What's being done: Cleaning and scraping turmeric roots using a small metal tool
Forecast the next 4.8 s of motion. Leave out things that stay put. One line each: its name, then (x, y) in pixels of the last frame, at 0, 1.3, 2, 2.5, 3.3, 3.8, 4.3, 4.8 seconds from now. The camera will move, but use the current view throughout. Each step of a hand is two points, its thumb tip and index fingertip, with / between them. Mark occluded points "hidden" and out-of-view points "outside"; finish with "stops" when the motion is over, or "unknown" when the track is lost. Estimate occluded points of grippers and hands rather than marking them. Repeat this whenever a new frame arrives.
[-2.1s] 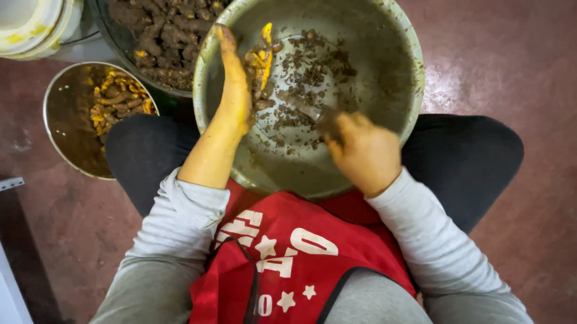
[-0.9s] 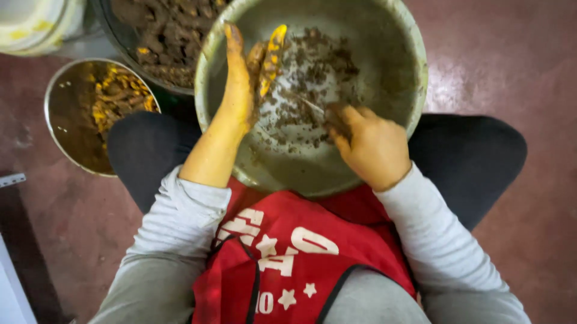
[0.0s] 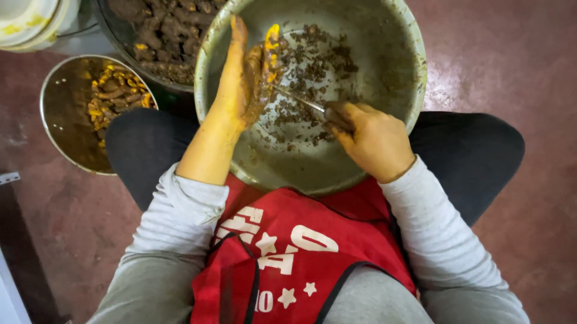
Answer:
small metal knife: (317, 107) (328, 112) (321, 112) (319, 122) (317, 112) (329, 86) (327, 79) (323, 56)
large branched turmeric root: (270, 59) (278, 71) (280, 70) (292, 85) (265, 72) (272, 72) (285, 84) (291, 90)
left hand: (234, 22)/(279, 47) (228, 28)/(296, 55) (233, 29)/(301, 64) (267, 57)/(313, 72) (253, 41)/(281, 55) (267, 46)/(301, 51) (281, 53)/(290, 62) (286, 59)/(293, 75)
right hand: (329, 129)/(333, 106) (341, 135)/(346, 117) (335, 137)/(347, 127) (338, 143)/(345, 130) (327, 133)/(344, 128) (337, 108)/(353, 107) (336, 100)/(343, 101) (333, 85)/(333, 82)

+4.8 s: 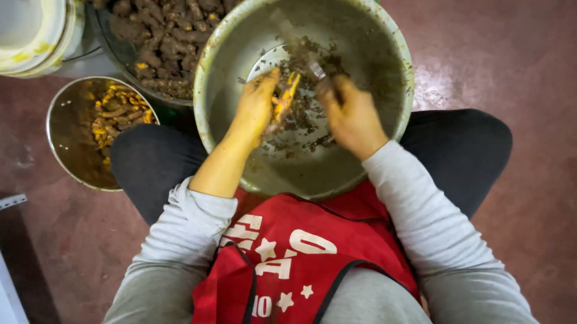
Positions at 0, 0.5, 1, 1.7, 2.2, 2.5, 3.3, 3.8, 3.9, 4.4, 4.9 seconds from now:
small metal knife: (314, 66) (304, 82) (298, 117) (305, 83) (315, 64) (309, 71) (310, 107) (310, 90) (303, 110) (314, 91) (298, 116)
large branched turmeric root: (285, 99) (232, 81) hidden hidden hidden hidden hidden hidden hidden hidden hidden
left hand: (278, 70)/(286, 84) (258, 85)/(247, 75) (97, 73)/(77, 66) outside (277, 67)/(290, 28) (224, 24)/(284, 36) (221, 26)/(293, 47) (220, 29)/(294, 51) (220, 30)/(289, 49) (232, 28)/(298, 55) (232, 30)/(293, 52)
right hand: (325, 92)/(324, 90) (319, 99)/(324, 97) (307, 126)/(322, 123) (325, 102)/(320, 90) (341, 104)/(334, 86) (329, 111)/(318, 71) (323, 137)/(327, 134) (323, 125)/(314, 89) (315, 138)/(316, 130) (327, 128)/(318, 87) (311, 145)/(303, 124)

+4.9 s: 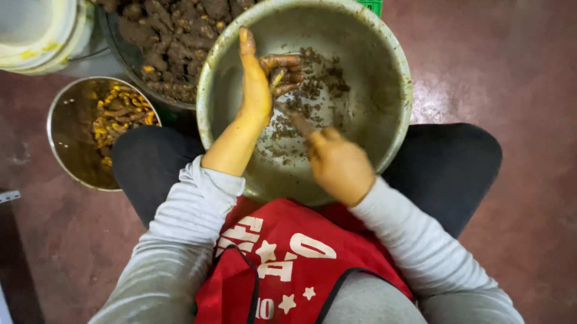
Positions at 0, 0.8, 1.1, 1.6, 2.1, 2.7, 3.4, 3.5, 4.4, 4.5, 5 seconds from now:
small metal knife: (300, 122) (307, 120) (309, 118) (313, 99) (300, 118) (303, 118) (313, 93) (310, 97) (314, 97) (306, 118) (311, 100)
left hand: (241, 38)/(298, 61) (243, 38)/(300, 61) (242, 41)/(299, 61) (221, 36)/(293, 61) (231, 38)/(290, 61) (239, 42)/(287, 60) (240, 46)/(249, 41) (241, 50)/(256, 36) (255, 53)/(296, 64) (252, 52)/(298, 69) (227, 48)/(233, 36)
right hand: (312, 151)/(305, 130) (319, 150)/(316, 140) (319, 147)/(319, 136) (326, 136)/(318, 98) (310, 148)/(299, 112) (312, 147)/(310, 135) (323, 129)/(321, 111) (321, 136)/(314, 95) (320, 132)/(315, 92) (314, 147)/(310, 132) (320, 134)/(309, 101)

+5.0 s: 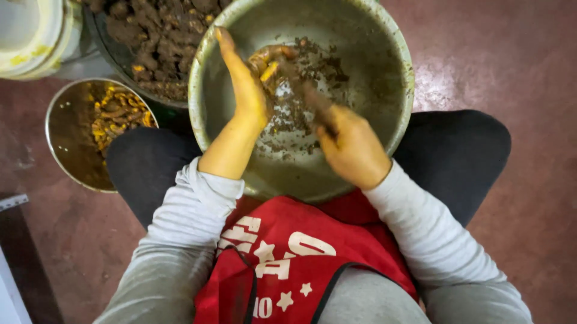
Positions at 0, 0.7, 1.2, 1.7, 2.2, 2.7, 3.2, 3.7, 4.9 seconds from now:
small metal knife: (308, 93) (303, 99) (302, 103) (292, 107) (299, 94) (302, 89) (303, 79) (303, 86) (294, 109)
small slender turmeric root: (269, 72) (270, 75) (269, 73) (263, 72) (265, 73) (268, 73) (284, 84) (265, 76) (258, 71)
left hand: (217, 41)/(225, 28) (243, 43)/(291, 53) (241, 43)/(284, 51) (236, 44)/(274, 55) (238, 39)/(281, 53) (229, 36)/(300, 47) (245, 40)/(313, 56) (229, 45)/(278, 54) (227, 47)/(269, 48)
right hand: (319, 128)/(306, 95) (315, 136)/(317, 124) (312, 135)/(305, 102) (304, 143)/(304, 128) (312, 129)/(302, 90) (314, 129)/(316, 123) (315, 118)/(317, 109) (317, 122)/(308, 83) (309, 143)/(295, 111)

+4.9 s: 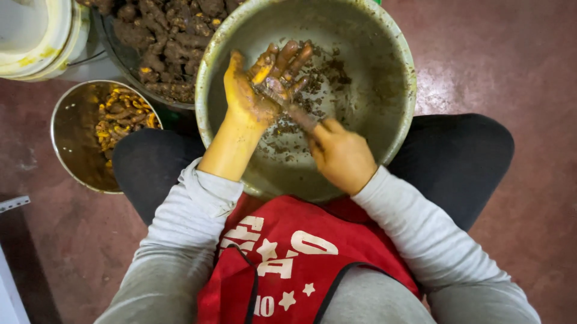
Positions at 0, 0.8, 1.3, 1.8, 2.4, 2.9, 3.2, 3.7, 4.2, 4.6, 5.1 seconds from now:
small metal knife: (298, 112) (320, 77) (332, 73) (304, 89) (319, 82) (330, 69) (328, 68) (319, 80) (316, 72) (329, 72) (317, 58)
small slender turmeric root: (261, 74) (277, 74) (286, 81) (286, 86) (286, 74) (288, 78) (287, 81) (285, 79) (283, 77) (284, 78) (276, 75)
left hand: (232, 50)/(273, 51) (276, 54)/(305, 45) (280, 96)/(280, 72) (283, 102)/(312, 51) (289, 102)/(296, 46) (295, 94)/(295, 46) (296, 89)/(260, 30) (287, 92)/(283, 35) (292, 87)/(275, 30) (291, 90)/(271, 31) (275, 65)/(292, 46)
right hand: (311, 144)/(298, 114) (328, 116)/(326, 76) (332, 103)/(332, 65) (323, 121)/(314, 90) (325, 110)/(325, 106) (340, 96)/(337, 88) (336, 96)/(331, 83) (323, 107)/(315, 69) (329, 103)/(320, 65) (332, 98)/(329, 65) (327, 98)/(327, 60)

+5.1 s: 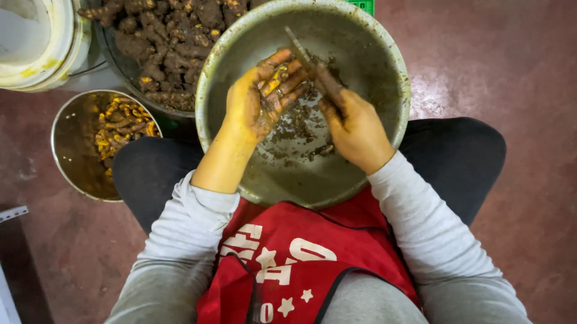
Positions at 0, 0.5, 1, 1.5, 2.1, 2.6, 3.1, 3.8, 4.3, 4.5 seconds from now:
small metal knife: (312, 67) (326, 77) (317, 86) (321, 82) (316, 88) (316, 90) (332, 76) (342, 71) (331, 82) (340, 67)
small slender turmeric root: (272, 84) (279, 87) (300, 99) (302, 100) (298, 107) (302, 107) (309, 102) (312, 101) (317, 99) (304, 85)
left hand: (271, 74)/(288, 56) (283, 86)/(303, 70) (297, 102)/(304, 109) (305, 100)/(308, 109) (285, 86)/(294, 121) (295, 91)/(295, 124) (319, 114)/(322, 90) (308, 99)/(308, 77) (317, 95)/(319, 88) (297, 77)/(303, 69)
right hand: (322, 105)/(321, 69) (334, 103)/(338, 102) (307, 102)/(315, 101) (308, 101)/(311, 95) (306, 102)/(310, 109) (309, 109)/(320, 120) (320, 83)/(323, 103) (322, 96)/(328, 92) (323, 94)/(322, 101) (332, 89)/(335, 100)

